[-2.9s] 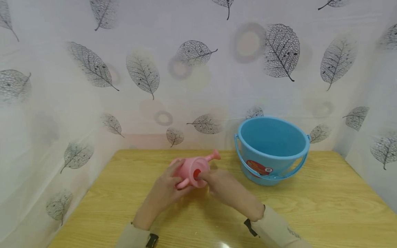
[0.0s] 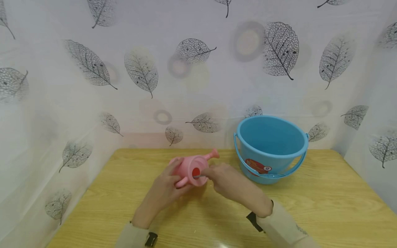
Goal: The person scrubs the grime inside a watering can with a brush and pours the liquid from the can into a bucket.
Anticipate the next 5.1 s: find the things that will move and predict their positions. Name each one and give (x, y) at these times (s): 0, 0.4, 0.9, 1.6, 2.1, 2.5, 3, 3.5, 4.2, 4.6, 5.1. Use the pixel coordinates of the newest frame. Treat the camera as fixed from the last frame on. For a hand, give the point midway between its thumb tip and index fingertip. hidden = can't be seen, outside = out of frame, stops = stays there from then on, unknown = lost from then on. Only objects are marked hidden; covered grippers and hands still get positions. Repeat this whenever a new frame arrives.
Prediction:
small grey brush: (199, 176) (197, 176) hidden hidden hidden hidden (199, 175) (202, 173) (206, 170) (207, 171) (201, 175)

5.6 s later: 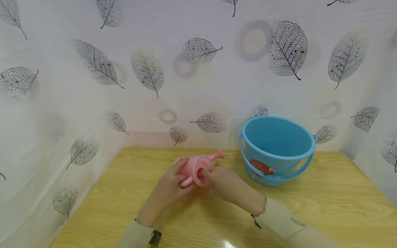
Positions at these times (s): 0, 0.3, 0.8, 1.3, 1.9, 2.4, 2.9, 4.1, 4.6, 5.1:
right hand: (208, 182) (208, 182) (211, 174) (214, 173) (208, 176) (206, 175) (209, 178) (208, 175) stops

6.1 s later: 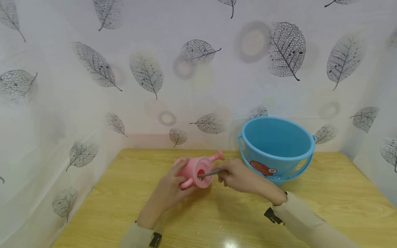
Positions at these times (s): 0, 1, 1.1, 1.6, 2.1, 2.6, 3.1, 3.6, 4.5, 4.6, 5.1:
right hand: (214, 175) (207, 177) (208, 178) (206, 179) (218, 175) (217, 178) (205, 179) (207, 176) (215, 178) (212, 178) (206, 176)

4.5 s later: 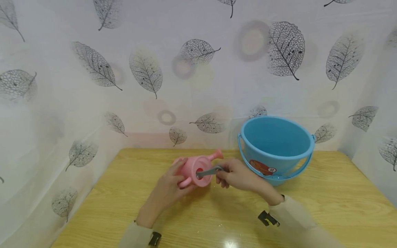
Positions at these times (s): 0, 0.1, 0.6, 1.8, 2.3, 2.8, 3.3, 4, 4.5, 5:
right hand: (215, 177) (211, 177) (205, 176) (215, 172) (211, 175) (210, 179) (213, 176) (211, 176) (211, 179) (216, 173)

